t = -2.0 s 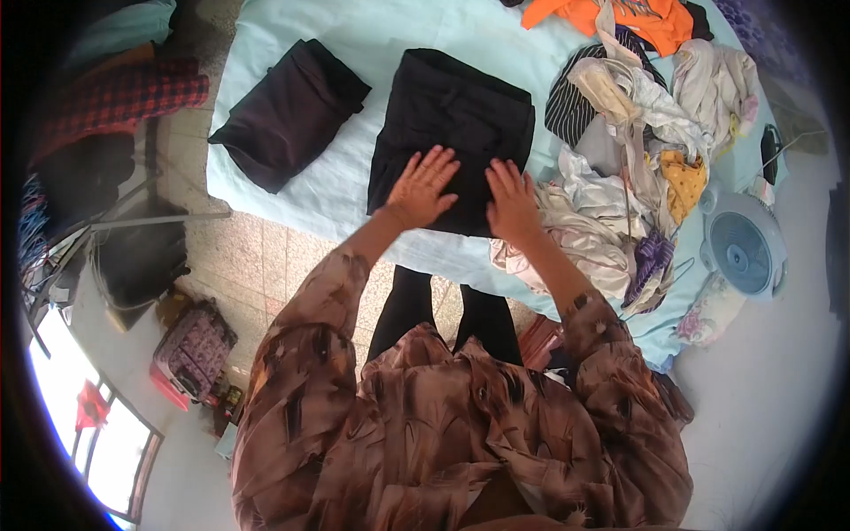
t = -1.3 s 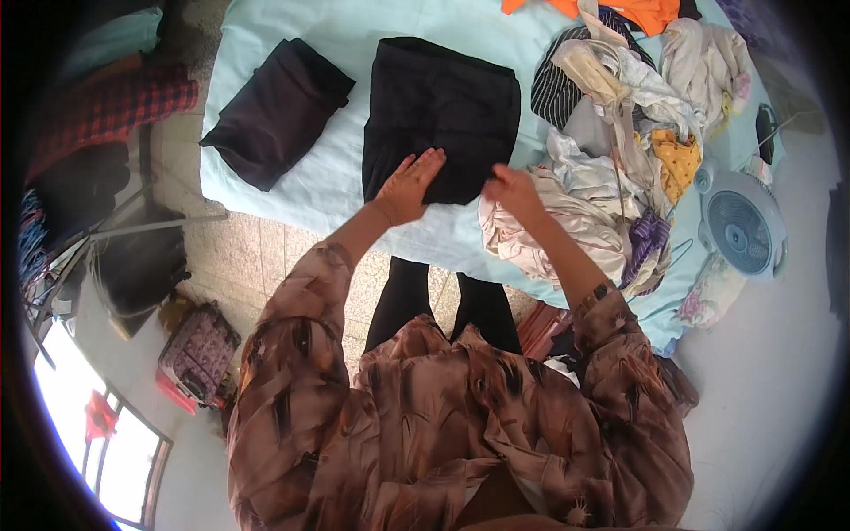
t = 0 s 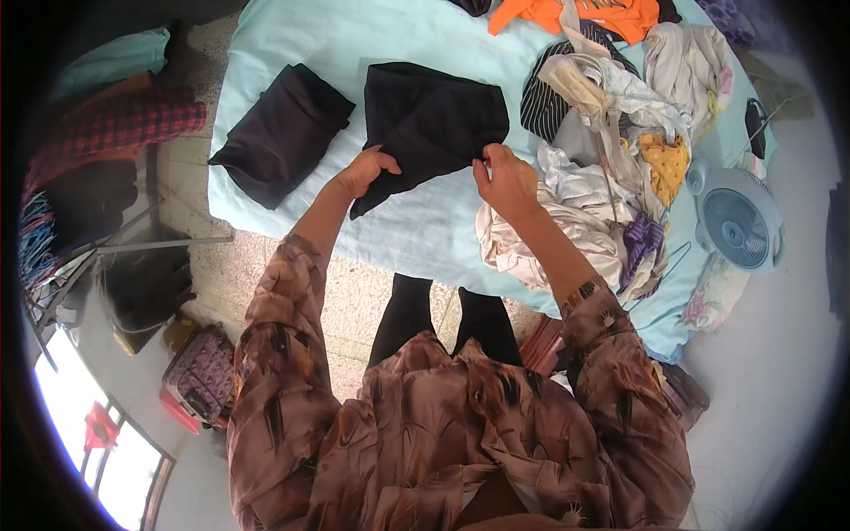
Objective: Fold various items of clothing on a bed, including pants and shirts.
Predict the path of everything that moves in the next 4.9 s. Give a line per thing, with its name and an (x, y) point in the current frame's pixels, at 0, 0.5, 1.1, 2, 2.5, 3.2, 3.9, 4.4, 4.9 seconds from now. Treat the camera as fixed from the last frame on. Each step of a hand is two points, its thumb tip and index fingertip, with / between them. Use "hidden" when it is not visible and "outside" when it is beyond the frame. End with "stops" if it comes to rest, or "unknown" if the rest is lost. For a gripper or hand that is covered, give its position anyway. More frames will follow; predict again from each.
black pants: (432, 126) (428, 126) (434, 155) (423, 177) (423, 178) (426, 178) (269, 138) (279, 137) (284, 142)
purple striped garment: (641, 243) (641, 243) (641, 243) (641, 243) (641, 243) (641, 243) (641, 243) (641, 243) (626, 235)
left hand: (397, 167)/(406, 153) (393, 182)/(405, 152) (424, 228)/(437, 200) (447, 199)/(440, 167) (432, 185)/(421, 150) (395, 188)/(398, 188) (279, 134)/(252, 118) (309, 127)/(289, 109) (401, 175)/(392, 144)
right hand: (481, 163)/(488, 158) (487, 157)/(490, 154) (476, 243)/(468, 203) (459, 197)/(455, 171) (457, 180)/(456, 153) (477, 171)/(475, 169) (317, 122)/(323, 99) (486, 149)/(479, 134) (650, 215)/(675, 209)

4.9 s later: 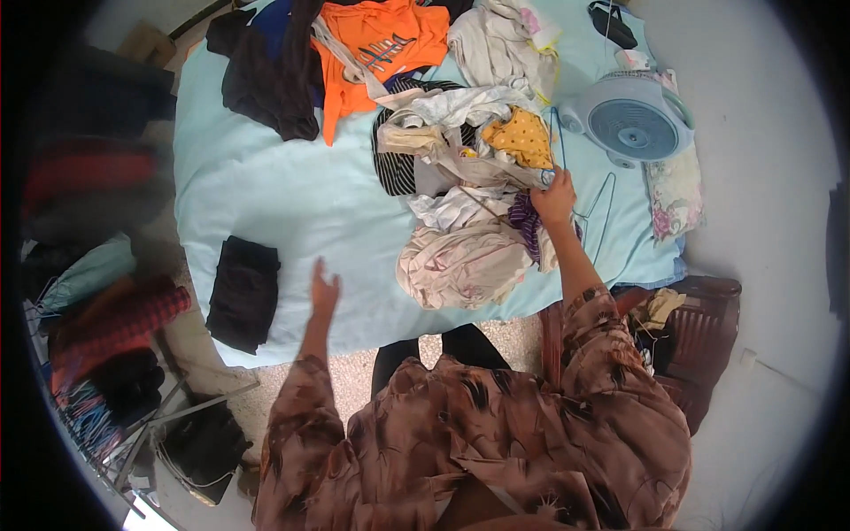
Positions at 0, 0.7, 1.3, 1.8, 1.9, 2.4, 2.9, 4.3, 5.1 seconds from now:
bunch of orange, blue and striped shirts: (372, 46) (372, 46) (372, 46) (372, 46) (372, 46) (372, 46) (372, 46) (372, 46) (381, 11)
purple striped garment: (525, 219) (413, 204) (472, 134) (513, 68) (460, 79) (392, 188) (384, 181) (359, 160) (359, 160)
ivory floral satin garment: (542, 246) (401, 247) (398, 209) (392, 161) (354, 175) (310, 249) stops
cream garment: (461, 263) (461, 263) (461, 263) (461, 263) (461, 263) (461, 263) (443, 254) (433, 258) (433, 258)
yellow dotted garment: (519, 137) (519, 137) (519, 137) (519, 137) (519, 137) (501, 178) (492, 168) (503, 206) (503, 206)
blue wire hanger: (556, 143) (556, 143) (556, 143) (556, 143) (556, 143) (556, 143) (557, 196) (497, 250) (497, 250)
left hand: (337, 276)/(320, 257) (391, 249)/(414, 240) (341, 256)/(349, 245) (307, 250)/(308, 243) (285, 260)/(287, 254) (362, 295)/(351, 290) (418, 235)/(440, 229) (379, 249)/(354, 223) (370, 256)/(359, 229)
right hand: (539, 188)/(559, 167) (452, 220)/(445, 209) (508, 146)/(500, 150) (554, 84)/(543, 87) (512, 102)/(502, 106) (508, 219)/(517, 222) (522, 223)/(501, 213) (424, 83)/(421, 84) (408, 8)/(411, 6)

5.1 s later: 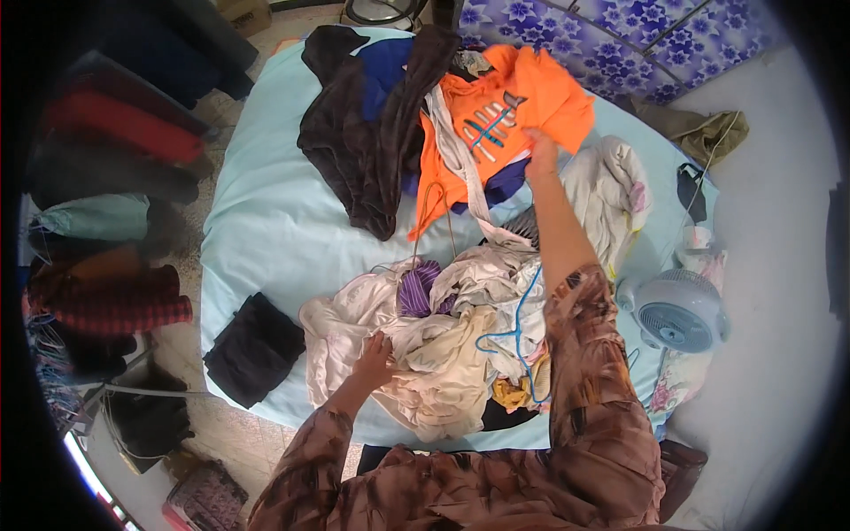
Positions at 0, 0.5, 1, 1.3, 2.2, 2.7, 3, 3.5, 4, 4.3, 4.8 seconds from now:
bunch of orange, blue and striped shirts: (498, 122) (635, 73) (439, 323) (429, 324) (438, 326) (429, 325) (427, 323) (434, 244) (437, 173) (376, 206) (376, 206)
cream garment: (441, 372) (441, 372) (441, 372) (441, 372) (441, 372) (441, 372) (441, 372) (441, 372) (441, 372) (441, 372) (421, 346)
blue wire hanger: (522, 339) (522, 339) (522, 339) (522, 339) (522, 339) (522, 339) (522, 339) (522, 339) (522, 339) (517, 343) (561, 299)
light grey tank top: (465, 173) (555, 229) hidden hidden hidden hidden hidden (428, 249) stops
dark brown garment: (359, 146) (316, 217) (345, 228) stops
left hand: (391, 371)/(388, 340) (390, 350)/(394, 329) (383, 409)/(381, 393) (370, 400)/(372, 393) (376, 385)/(382, 378) (337, 385)/(350, 372) (361, 392)/(377, 385) (336, 315)/(346, 289) (333, 270)/(358, 264) (387, 378)/(390, 370) (433, 401)/(425, 383)
right hand: (525, 129)/(527, 125) (732, 86)/(710, 61) (446, 422)/(437, 407) (459, 431)/(445, 418) (567, 416)/(556, 414) (509, 408)/(503, 404) (501, 401)/(496, 395) (642, 273)/(610, 270) (525, 346)/(529, 334) (472, 387)/(476, 378) (550, 351)/(542, 346)

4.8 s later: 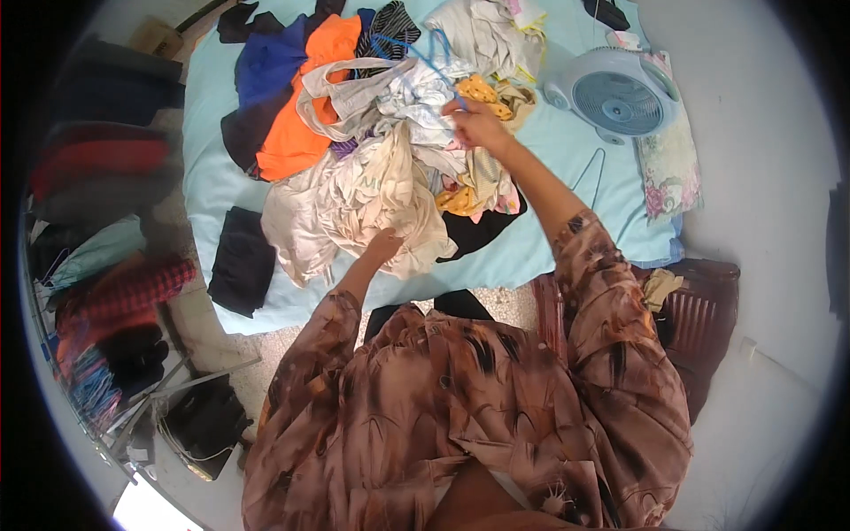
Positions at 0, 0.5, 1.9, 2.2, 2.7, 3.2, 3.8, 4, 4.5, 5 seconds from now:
black skirt: (478, 230) (478, 230) (426, 216) (375, 230) (443, 143) (515, 145) (444, 195) (406, 188) (176, 344) (225, 378)
cream garment: (385, 206) (392, 203) (376, 250) stops
blue wire hanger: (428, 66) (534, 174) hidden hidden hidden hidden hidden hidden hidden hidden
red-striped and grey garment: hidden hidden (196, 60) (234, 173) (194, 52) (329, 15) (487, 237) (456, 242) stops
left hand: (403, 241)/(394, 232) (405, 247)/(392, 227) (367, 162)/(400, 160) (399, 209)/(428, 211) (390, 130)/(376, 95) (456, 208)/(465, 165) (385, 138)/(403, 115) (319, 85)/(345, 55) (106, 165)/(148, 106) (218, 247)/(216, 203)
right hand: (453, 119)/(445, 120) (522, 222)/(525, 213) (628, 46)/outside (569, 18)/outside (639, 44)/outside (632, 77)/(611, 64) (491, 130)/(468, 134) (504, 100)/(459, 101) (363, 68)/(333, 59) (317, 116)/(296, 109)

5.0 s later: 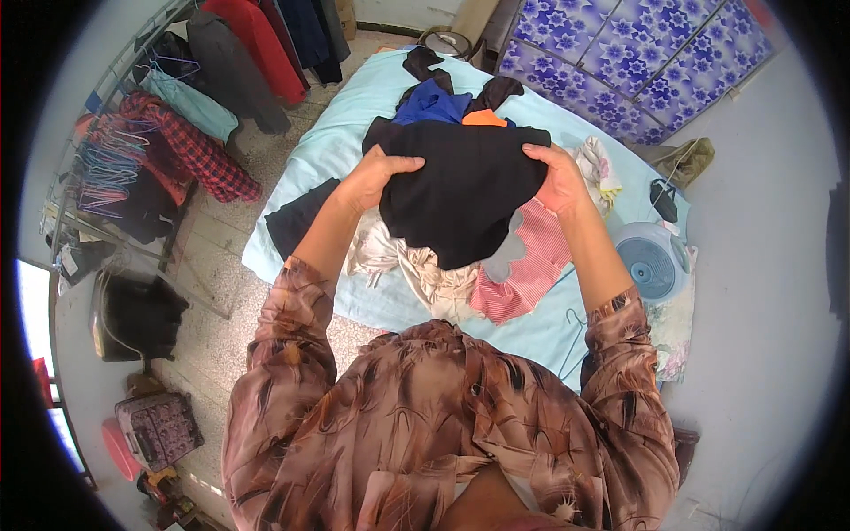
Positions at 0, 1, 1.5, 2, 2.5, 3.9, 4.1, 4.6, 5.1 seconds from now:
black skirt: (462, 183) (473, 249) (485, 242) (443, 260) (461, 218) (443, 178) (430, 166) (413, 95) (401, 238)
left hand: (419, 162)/(430, 144) (419, 254)/(419, 211) (434, 245)/(451, 239) (423, 211)/(437, 204) (430, 173)/(431, 166) (391, 125)/(398, 127) (383, 99)/(388, 100) (356, 81)/(358, 79) (374, 313)/(374, 310)
right hand: (529, 149)/(517, 140) (522, 196)/(498, 190) (562, 168)/(539, 152) (505, 221)/(489, 226) (512, 208)/(498, 198) (527, 152)/(524, 146) (501, 101)/(498, 101) (492, 73)/(488, 68) (458, 290)/(454, 286)

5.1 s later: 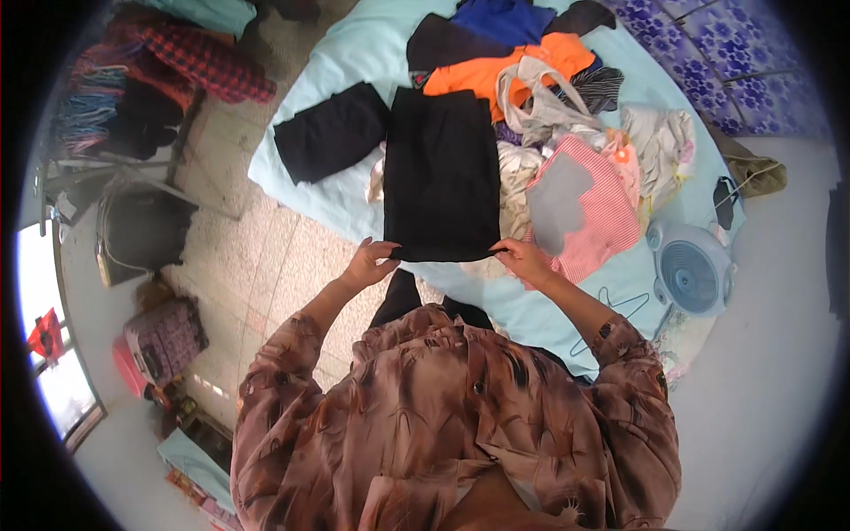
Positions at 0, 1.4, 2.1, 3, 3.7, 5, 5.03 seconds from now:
black skirt: (442, 177) (438, 176) (435, 227) (375, 194) (322, 138) (333, 135) (333, 135)
red-striped and grey garment: (580, 210) (580, 210) (580, 210) (580, 210) (580, 210) (580, 210) (563, 218)
left hand: (395, 264)/(396, 258) (393, 219)/(385, 223) (372, 215)/(374, 218) (332, 207)/(349, 214) (333, 154)/(316, 132) (372, 194)/(368, 170) (383, 211)/(384, 189)
right hand: (499, 255)/(496, 248) (483, 236)/(476, 226) (496, 210)/(497, 207) (418, 179)/(412, 168) (371, 129)/(376, 112) (608, 206)/(631, 192) (614, 210)/(636, 195)

